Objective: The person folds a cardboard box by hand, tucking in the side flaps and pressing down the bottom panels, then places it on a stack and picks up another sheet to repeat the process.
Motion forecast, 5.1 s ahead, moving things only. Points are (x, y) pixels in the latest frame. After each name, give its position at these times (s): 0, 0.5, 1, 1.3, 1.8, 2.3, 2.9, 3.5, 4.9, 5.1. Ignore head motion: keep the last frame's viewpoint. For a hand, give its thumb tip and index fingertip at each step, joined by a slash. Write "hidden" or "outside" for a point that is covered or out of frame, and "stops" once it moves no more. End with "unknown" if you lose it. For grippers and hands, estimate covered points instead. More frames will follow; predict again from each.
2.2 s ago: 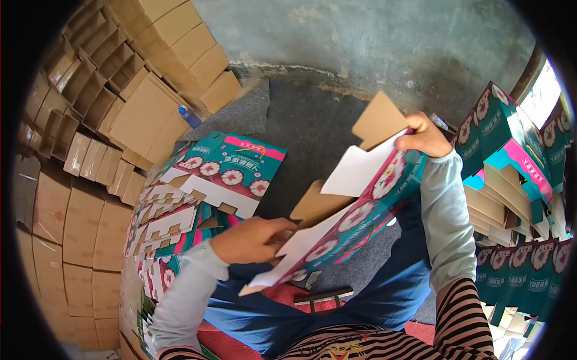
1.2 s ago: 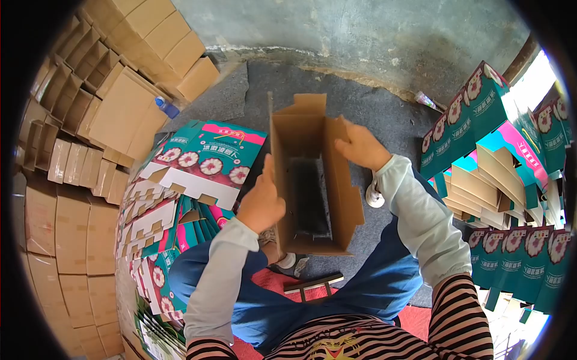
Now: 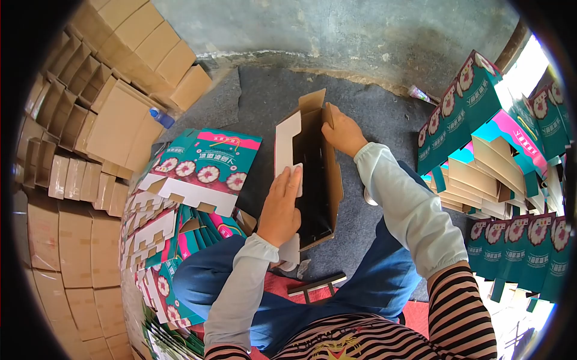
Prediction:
teal and pink cardboard gift box: (308, 171) (302, 165) (303, 175) (309, 170) (311, 171) (310, 178) (306, 185) (306, 181) (294, 153) (320, 192)
left hand: (290, 206)/(298, 168) (297, 201)/(302, 161) (309, 190)/(302, 167) (310, 211)/(297, 192) (329, 226)/(323, 210) (325, 230)/(321, 211) (292, 221)/(276, 205) (309, 222)/(295, 200) (247, 209)/(247, 190) (241, 209)/(258, 201)
right hand: (328, 122)/(327, 108) (311, 214)/(318, 200) (329, 239)/(331, 234) (322, 209)/(322, 192) (318, 108)/(305, 101) (338, 126)/(333, 127) (350, 134)/(377, 159) (343, 193)/(325, 166) (377, 116)/(364, 125) (373, 132)/(362, 138)

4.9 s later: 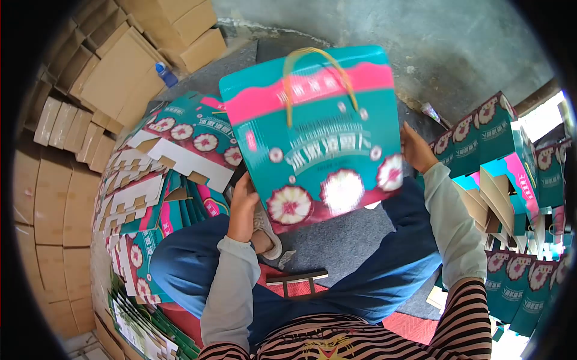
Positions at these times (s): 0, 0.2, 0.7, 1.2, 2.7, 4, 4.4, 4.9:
teal and pink cardboard gift box: (316, 139) (331, 185) (326, 186) (322, 186) (322, 187) (313, 191) (312, 192) (327, 189)
left hand: (255, 189)/(255, 168) (243, 188)/(261, 182) (260, 193)/(273, 196) (274, 191)/(260, 203) (300, 207)/(285, 190) (249, 214)/(253, 204) (273, 202)/(263, 194) (283, 203)/(269, 194)
right hand: (403, 124)/(387, 129) (394, 138)/(380, 141) (376, 151)/(365, 159) (364, 161)/(366, 159) (349, 174)/(342, 153) (336, 187)/(335, 155) (335, 187)/(332, 155) (385, 179)/(377, 154)

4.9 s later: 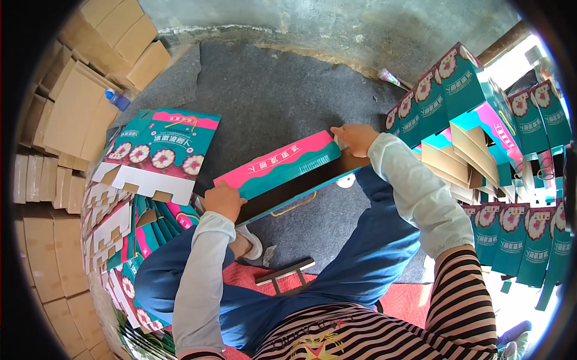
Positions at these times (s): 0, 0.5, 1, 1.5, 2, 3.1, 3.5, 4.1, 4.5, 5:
teal and pink cardboard gift box: (287, 178) (279, 177) (274, 181) (275, 182) (280, 181) (278, 181) (281, 180) (281, 173) (403, 70) (515, 111)
left hand: (245, 203)/(230, 197) (241, 201)/(236, 199) (229, 199)/(220, 194) (246, 208)/(215, 179) (241, 203)/(216, 178) (236, 199)/(208, 180) (237, 199)/(226, 193) (230, 198)/(218, 196) (326, 90)/(291, 61) (506, 116)/(509, 78)
right hand: (348, 155)/(333, 130) (310, 168)/(294, 139) (305, 168)/(293, 144) (305, 168)/(293, 144) (314, 149)/(313, 129) (323, 165)/(331, 141) (323, 162)/(328, 151) (328, 156)/(336, 138) (489, 106)/(506, 92) (533, 160)/(538, 160)

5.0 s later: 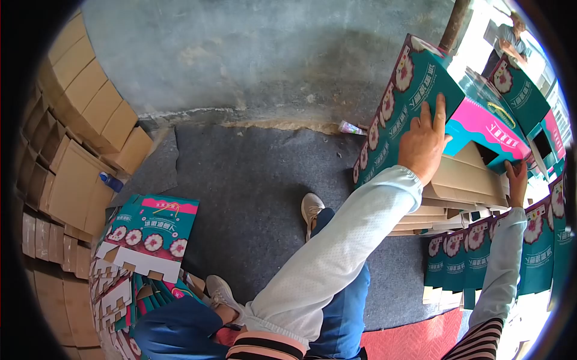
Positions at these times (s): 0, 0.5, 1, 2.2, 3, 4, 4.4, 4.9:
teal and pink cardboard gift box: (469, 121) (460, 107) stops
teal and pink cardboard gift box: (153, 238) (153, 238) (151, 238) (175, 265) (186, 217) (213, 229) (215, 220) (220, 223)
small wooden folding stool: (274, 337) (274, 337) (274, 337) (273, 336) (260, 322) (269, 320) stops
left hand: (448, 142)/(438, 96) (429, 169)/(415, 124) (160, 268)/(164, 276) (141, 271)/(142, 263) (164, 226)/(165, 219) (190, 239)/(184, 225) (189, 255)/(173, 224) (213, 265)/(203, 238)
right hand: (508, 161)/(515, 157) (519, 163)/(521, 161) (334, 262)/(367, 173) (267, 358)/(284, 354) (260, 328)/(272, 322) (203, 251)/(205, 248) (219, 216)/(221, 208) (224, 208)/(228, 204)

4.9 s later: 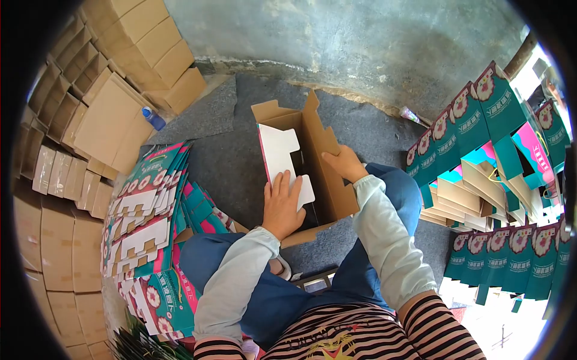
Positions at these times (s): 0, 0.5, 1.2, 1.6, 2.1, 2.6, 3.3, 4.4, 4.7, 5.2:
teal and pink cardboard gift box: (302, 169) (302, 171) (286, 174) (277, 162) (292, 150) (297, 153) (318, 167) (315, 182) (312, 184) (317, 174)
left hand: (299, 209)/(297, 178) (276, 199)/(272, 185) (168, 158)/(180, 155) (238, 167)/(225, 160) (264, 180)/(255, 152) (280, 174)/(266, 147) (298, 181)/(285, 152) (326, 216)/(307, 192) (345, 231)/(340, 210) (319, 230)/(317, 214)
right hand: (324, 153)/(324, 150) (305, 132)/(289, 104) (332, 148)/(340, 152) (319, 162)/(315, 166) (326, 151)/(323, 158) (328, 151)/(329, 156) (343, 237)/(332, 227) (313, 106)/(312, 112) (305, 144)/(303, 124) (335, 138)/(341, 124)

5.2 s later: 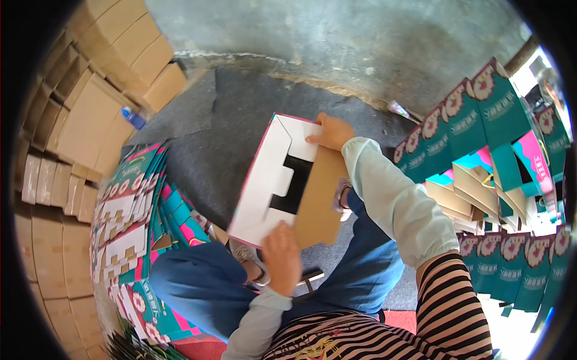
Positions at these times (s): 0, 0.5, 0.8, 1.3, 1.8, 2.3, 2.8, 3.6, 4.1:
teal and pink cardboard gift box: (288, 182) (271, 187) (255, 191) (263, 189) (262, 194) (269, 190) (247, 153) (278, 188) (275, 190)
left hand: (291, 243)/(288, 226) (247, 228)/(228, 215) (247, 224)/(225, 209) (267, 229)/(252, 212) (265, 232)/(250, 216) (205, 214)/(227, 208) (199, 223)/(209, 210) (229, 218)/(231, 213) (245, 218)/(238, 217)
right hand: (310, 140)/(318, 124) (319, 138)/(321, 139) (291, 180)/(274, 158) (301, 191)/(284, 175) (299, 190)/(287, 175) (311, 126)/(310, 143) (326, 122)/(318, 132) (316, 144)/(312, 147) (314, 162)/(312, 162)

